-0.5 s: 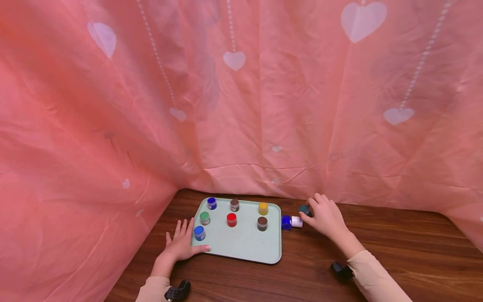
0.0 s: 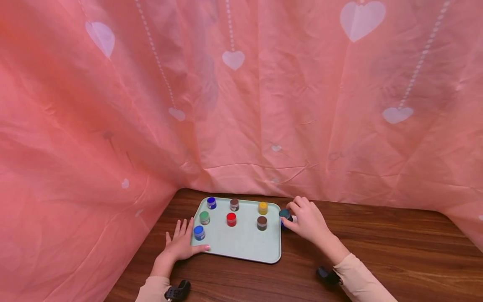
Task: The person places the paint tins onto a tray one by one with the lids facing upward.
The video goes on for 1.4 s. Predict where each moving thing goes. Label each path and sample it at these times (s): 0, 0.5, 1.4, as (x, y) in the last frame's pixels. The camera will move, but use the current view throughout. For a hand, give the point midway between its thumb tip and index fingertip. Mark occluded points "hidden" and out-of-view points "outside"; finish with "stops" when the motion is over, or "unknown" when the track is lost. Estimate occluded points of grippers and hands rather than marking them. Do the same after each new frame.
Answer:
dark teal paint tin: (285, 216) (263, 220) hidden
right hand: (289, 215) (267, 219) unknown

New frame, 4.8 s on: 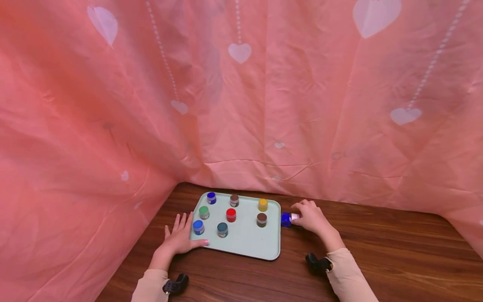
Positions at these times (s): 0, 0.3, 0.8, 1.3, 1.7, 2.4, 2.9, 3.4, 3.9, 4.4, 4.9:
white paint tin: (295, 218) (296, 218) (296, 219) (296, 217) (297, 216) (295, 209) (287, 205) (268, 211) (255, 223) (245, 234) (241, 234)
right hand: (296, 216) (297, 220) (297, 221) (298, 219) (300, 218) (299, 209) (290, 206) (272, 213) (259, 225) (248, 234) (244, 234)

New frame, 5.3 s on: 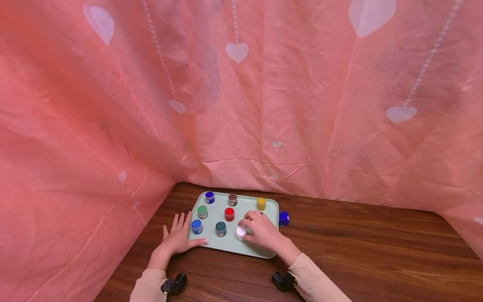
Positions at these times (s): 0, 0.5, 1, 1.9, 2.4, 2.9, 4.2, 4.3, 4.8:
right hand: (244, 233) (247, 231) (261, 219) (292, 210) (291, 215) (292, 217) (293, 214) (293, 214) (288, 213)

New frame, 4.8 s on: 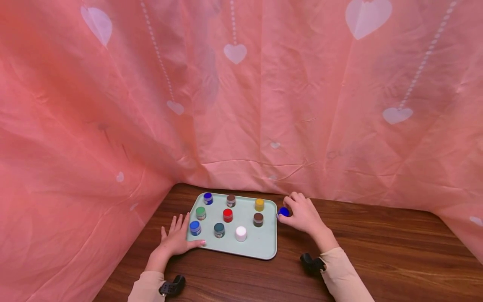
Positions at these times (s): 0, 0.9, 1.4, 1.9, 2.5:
dark blue paint tin: (284, 214) (264, 231) (263, 236) stops
right hand: (286, 213) (267, 231) (267, 236) (266, 236) unknown

